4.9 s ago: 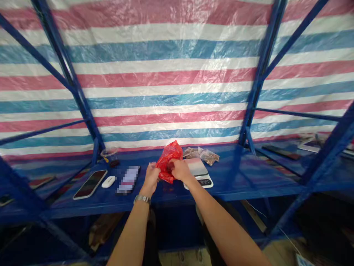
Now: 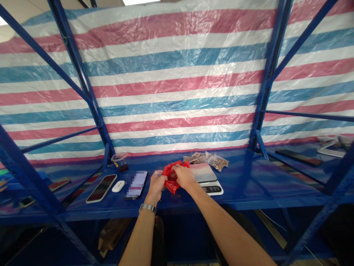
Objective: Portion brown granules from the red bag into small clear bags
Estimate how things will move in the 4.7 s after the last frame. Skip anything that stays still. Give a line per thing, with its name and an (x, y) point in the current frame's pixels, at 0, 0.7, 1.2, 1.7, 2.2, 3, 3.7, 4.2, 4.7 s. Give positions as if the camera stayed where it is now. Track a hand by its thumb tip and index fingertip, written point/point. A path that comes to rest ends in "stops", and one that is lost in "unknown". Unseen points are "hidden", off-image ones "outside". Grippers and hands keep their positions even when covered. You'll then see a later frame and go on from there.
small clear zip bag: (159, 174) (162, 171) (163, 171) (164, 170) hidden hidden (166, 170) (160, 171) (162, 175)
right hand: (179, 176)/(172, 171) (176, 171)/(171, 168) (177, 168)/(167, 167) (182, 170)/(173, 167) (182, 175)/(174, 170) (177, 168)/(172, 167) (172, 167)/(163, 165) (179, 174)/(172, 171) (175, 170)/(169, 167)

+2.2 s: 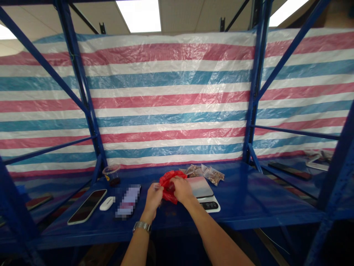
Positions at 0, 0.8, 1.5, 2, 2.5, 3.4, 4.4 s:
small clear zip bag: hidden hidden (161, 184) (155, 186) (157, 191) stops
small clear measuring cup: (172, 182) (171, 181) (171, 185) (171, 187) (167, 183) (175, 194) (171, 190)
right hand: (178, 190)/(170, 184) (173, 183)/(167, 181) (168, 181)/(159, 179) (174, 189)/(167, 186) (170, 184)/(164, 181) (181, 196)/(172, 194) (175, 194)/(169, 188)

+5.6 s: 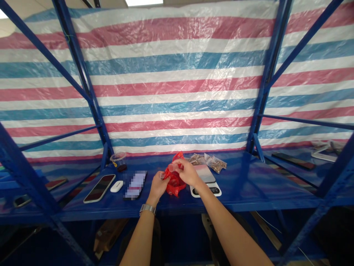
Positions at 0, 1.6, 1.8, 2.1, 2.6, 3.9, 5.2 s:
red plastic bag: (175, 180) (173, 173) (173, 172) (178, 172) (178, 172) (174, 175) (168, 177)
small clear zip bag: (163, 176) hidden (155, 173) (160, 172) (169, 165) (192, 158) (194, 168)
small clear measuring cup: (173, 168) hidden hidden hidden hidden (173, 180) (173, 180)
right hand: (178, 170)/(172, 166) (177, 179)/(173, 172) (178, 176)/(174, 170) (166, 171)/(164, 171) (178, 159)/(176, 161) (188, 166)/(184, 157) (181, 174)/(174, 170)

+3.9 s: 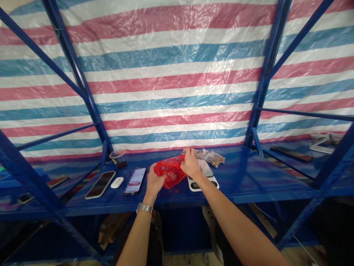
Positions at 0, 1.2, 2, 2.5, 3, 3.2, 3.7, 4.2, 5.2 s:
small clear zip bag: (190, 154) (192, 163) (197, 165) (196, 166) (194, 156) (190, 155) (176, 163) (161, 161) (162, 164)
small clear measuring cup: (173, 176) (173, 176) (173, 176) (173, 176) (173, 176) (173, 176) (173, 176) (173, 176) (219, 166)
left hand: (165, 173)/(158, 163) (161, 176)/(161, 170) (167, 170)/(172, 169) (185, 181)/(192, 181) (180, 179)/(186, 180) (181, 170)/(184, 166) (180, 165)/(180, 161) (165, 162)/(164, 162) (166, 166)/(164, 166)
right hand: (186, 162)/(182, 153) (179, 169)/(173, 165) (204, 159)/(201, 157) (200, 160)/(199, 159) (199, 152)/(197, 154) (196, 151)/(194, 152) (181, 158)/(180, 152) (175, 159)/(174, 155) (217, 164)/(217, 159)

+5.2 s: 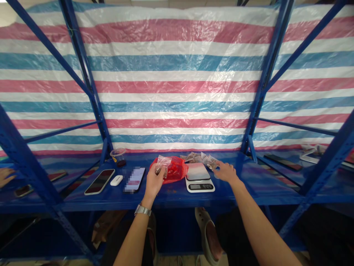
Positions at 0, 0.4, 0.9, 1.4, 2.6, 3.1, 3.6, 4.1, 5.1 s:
small clear zip bag: (163, 164) (171, 164) (172, 166) (172, 164) (169, 164) (172, 164) (177, 161) (209, 153) (233, 168)
left hand: (166, 166)/(165, 167) (170, 163)/(171, 165) (165, 178)/(168, 175) (159, 175)/(165, 176) (164, 167)/(167, 165) (166, 166)/(169, 164) (170, 165)/(173, 161) (165, 162)/(168, 160) (165, 164)/(171, 165)
right hand: (214, 167)/(215, 162) (177, 172)/(172, 165) (173, 164)/(171, 164) (175, 160)/(174, 162) (173, 163)/(173, 159) (176, 165)/(172, 165) (181, 162)/(179, 159) (210, 152)/(211, 150) (207, 159)/(207, 164)

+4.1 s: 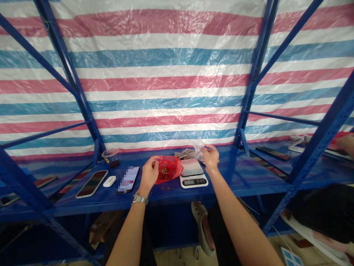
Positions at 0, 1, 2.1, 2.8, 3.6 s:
small clear zip bag: (200, 149) (223, 162) stops
clear bag of brown granules: (203, 157) (201, 156) (168, 158) (166, 158) (165, 160)
left hand: (157, 161)/(160, 158) (157, 163)/(163, 163) (165, 160)/(166, 163) (166, 161)/(166, 161) (168, 161)/(169, 163)
right hand: (203, 147)/(203, 146) (200, 155)/(201, 159) (171, 165)/(167, 159) (171, 162)/(166, 158) (169, 161)/(167, 163)

